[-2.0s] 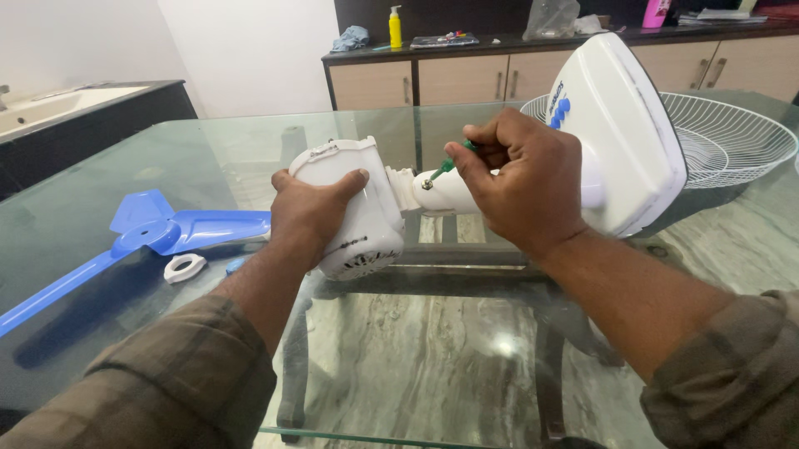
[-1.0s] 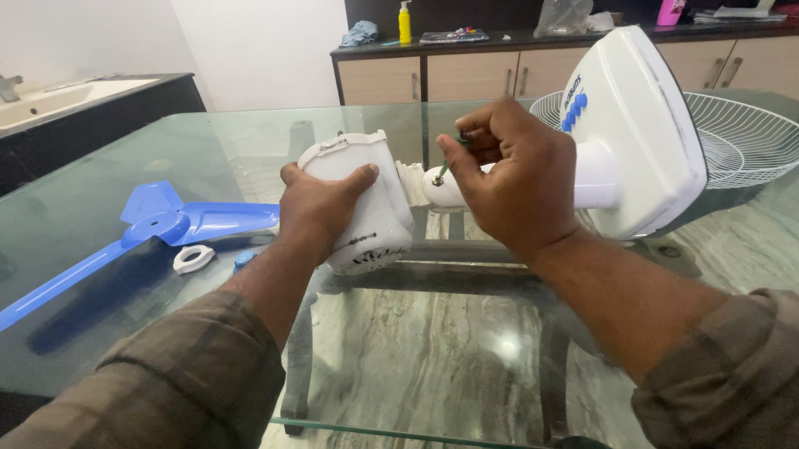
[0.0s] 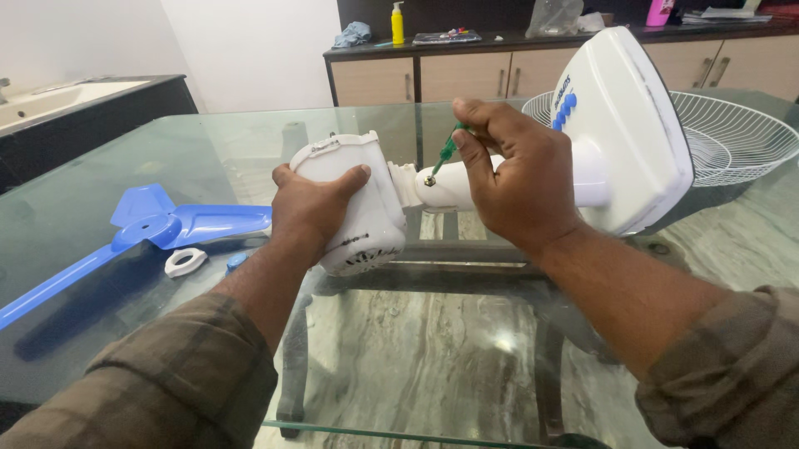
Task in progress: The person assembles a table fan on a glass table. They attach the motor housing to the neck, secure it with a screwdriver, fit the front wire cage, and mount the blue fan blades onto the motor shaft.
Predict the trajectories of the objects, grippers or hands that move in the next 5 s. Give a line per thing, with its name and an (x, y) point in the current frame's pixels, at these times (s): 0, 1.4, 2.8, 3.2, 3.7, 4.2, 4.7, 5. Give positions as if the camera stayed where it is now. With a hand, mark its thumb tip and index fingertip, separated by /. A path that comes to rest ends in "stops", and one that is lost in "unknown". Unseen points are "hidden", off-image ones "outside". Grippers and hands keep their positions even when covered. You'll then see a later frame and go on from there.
right hand: (457, 134)/(459, 110) (436, 157)/(465, 131) (446, 144)/(457, 130) (437, 140)/(451, 127) (440, 141)/(469, 135) (445, 140)/(448, 126) (441, 141)/(459, 134) (447, 142)/(458, 129)

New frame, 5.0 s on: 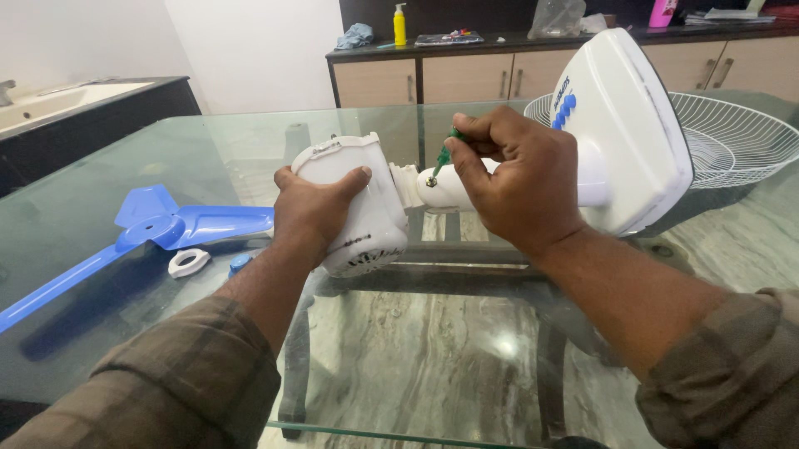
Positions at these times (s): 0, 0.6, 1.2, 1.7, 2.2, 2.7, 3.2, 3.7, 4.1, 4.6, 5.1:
white table fan body: (453, 192) (452, 190) (446, 193) (441, 195) (451, 191) (456, 191) (457, 189) (558, 170) (453, 193) stops
green screwdriver: (444, 156) (445, 151) (440, 170) (452, 164) (446, 158) (449, 160) (449, 156) (425, 179) (460, 158) (452, 164) (451, 158)
right hand: (450, 143)/(461, 130) (447, 135)/(453, 118) (436, 156)/(443, 145) (434, 166)/(462, 163) (440, 160)/(442, 131) (444, 140)/(479, 139) (440, 136)/(462, 121) (412, 186)/(435, 179) (438, 169)/(453, 143) (454, 153)/(473, 141) (457, 149)/(456, 114)

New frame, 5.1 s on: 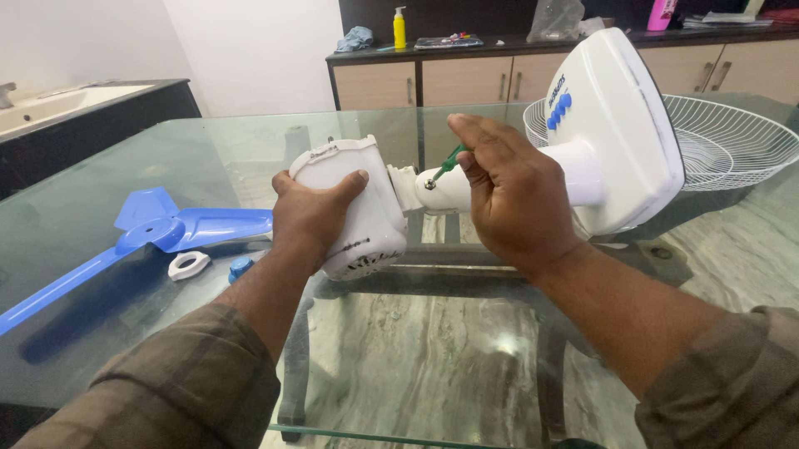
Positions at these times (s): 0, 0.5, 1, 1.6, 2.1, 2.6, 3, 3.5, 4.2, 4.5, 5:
white table fan body: (454, 191) (456, 193) (456, 192) (482, 187) (491, 185) (485, 180) (483, 179) (478, 180) (477, 180) (473, 183) (474, 171)
green screwdriver: (449, 162) (449, 162) (450, 164) (528, 202) (666, 219) hidden hidden hidden hidden hidden hidden
left hand: (363, 175)/(288, 177) (363, 179)/(289, 180) (366, 176)/(289, 174) (359, 175)/(296, 181) (347, 176)/(307, 196) (364, 176)/(290, 172) (361, 198)/(278, 158) (357, 213)/(252, 166) (411, 215)/(400, 169) (408, 199)/(394, 161) (397, 195)/(388, 163)
right hand: (455, 153)/(455, 119) (447, 142)/(484, 114) (448, 142)/(468, 133) (554, 157)/(551, 171) (593, 199)/(668, 209) (597, 207)/(638, 199) (577, 216)/(606, 210) (573, 212)/(608, 213) (572, 213)/(606, 211) (571, 209)/(608, 201) (570, 213)/(604, 210)

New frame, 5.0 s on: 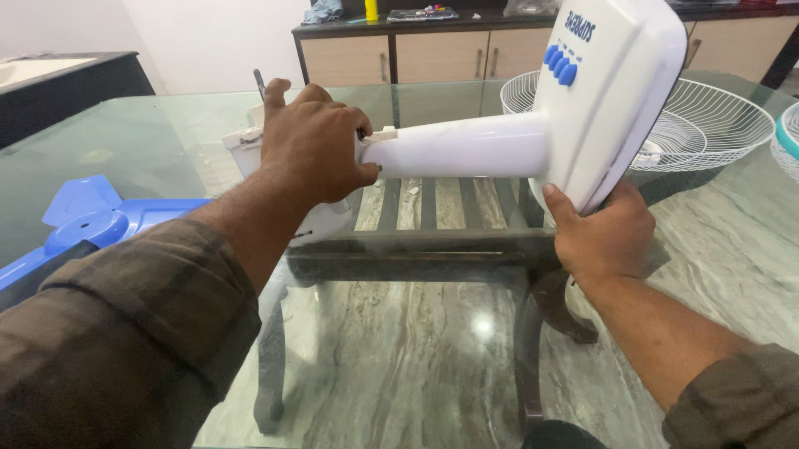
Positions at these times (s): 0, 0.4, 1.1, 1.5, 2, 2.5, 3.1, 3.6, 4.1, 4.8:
green screwdriver: hidden hidden hidden hidden hidden (434, 213) (423, 215) (418, 221) stops
left hand: (372, 174)/(362, 140) (378, 182)/(359, 149) (374, 190)/(372, 125) (333, 186)/(322, 123) (324, 222)/(247, 186) (332, 227)/(254, 195) (329, 236)/(249, 189) (333, 239)/(245, 176) (359, 224)/(244, 186) (357, 228)/(252, 187)
right hand: (549, 191)/(583, 188) (550, 194)/(584, 188) (550, 193)/(585, 177) (548, 194)/(592, 187) (607, 200)/(625, 188) (434, 222)/(449, 208) (429, 224)/(438, 224) (425, 227)/(424, 225) (434, 223)/(426, 220) (419, 232)/(415, 225)

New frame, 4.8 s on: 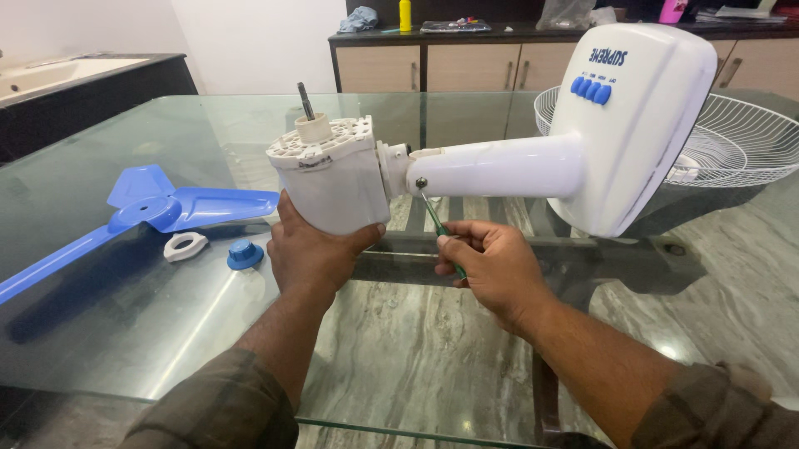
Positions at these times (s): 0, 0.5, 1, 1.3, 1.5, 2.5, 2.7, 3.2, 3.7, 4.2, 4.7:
left hand: (380, 234)/(282, 191) (382, 235)/(283, 191) (381, 236)/(286, 193) (381, 236)/(296, 199) stops
right hand: (441, 242)/(437, 235) (446, 235)/(436, 236) (444, 234)/(434, 237) (440, 233)/(425, 241) (439, 221)/(415, 227) (445, 197)/(419, 206) (443, 213)/(423, 226) (436, 212)/(427, 229) (444, 203)/(430, 220) (438, 216)/(439, 232) (441, 215)/(436, 231)

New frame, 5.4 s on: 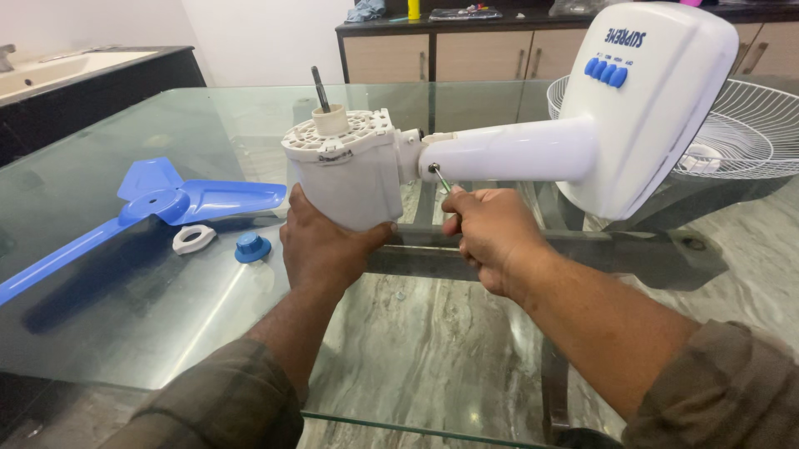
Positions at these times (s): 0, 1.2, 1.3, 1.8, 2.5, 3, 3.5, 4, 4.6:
white table fan body: (497, 152) (498, 152) (498, 153) (500, 154) (497, 155) (495, 155) (490, 155) (477, 150) (474, 148)
green screwdriver: (446, 187) (449, 218) (445, 193) (450, 216) (507, 205) (689, 166) (664, 187) (617, 190) (602, 194)
left hand: (390, 232)/(298, 186) (392, 237)/(297, 192) (391, 235)/(295, 189) (392, 241)/(299, 190) (390, 237)/(298, 189) (389, 232)/(292, 191) (387, 232)/(292, 185) (381, 227)/(284, 191) (379, 227)/(283, 193)
right hand: (456, 189)/(446, 213) (438, 193)/(434, 208) (435, 200)/(440, 211) (447, 192)/(439, 202) (479, 192)/(494, 217) (623, 178)/(675, 183) (607, 195)/(642, 201) (569, 202)/(601, 209) (561, 212)/(587, 217)

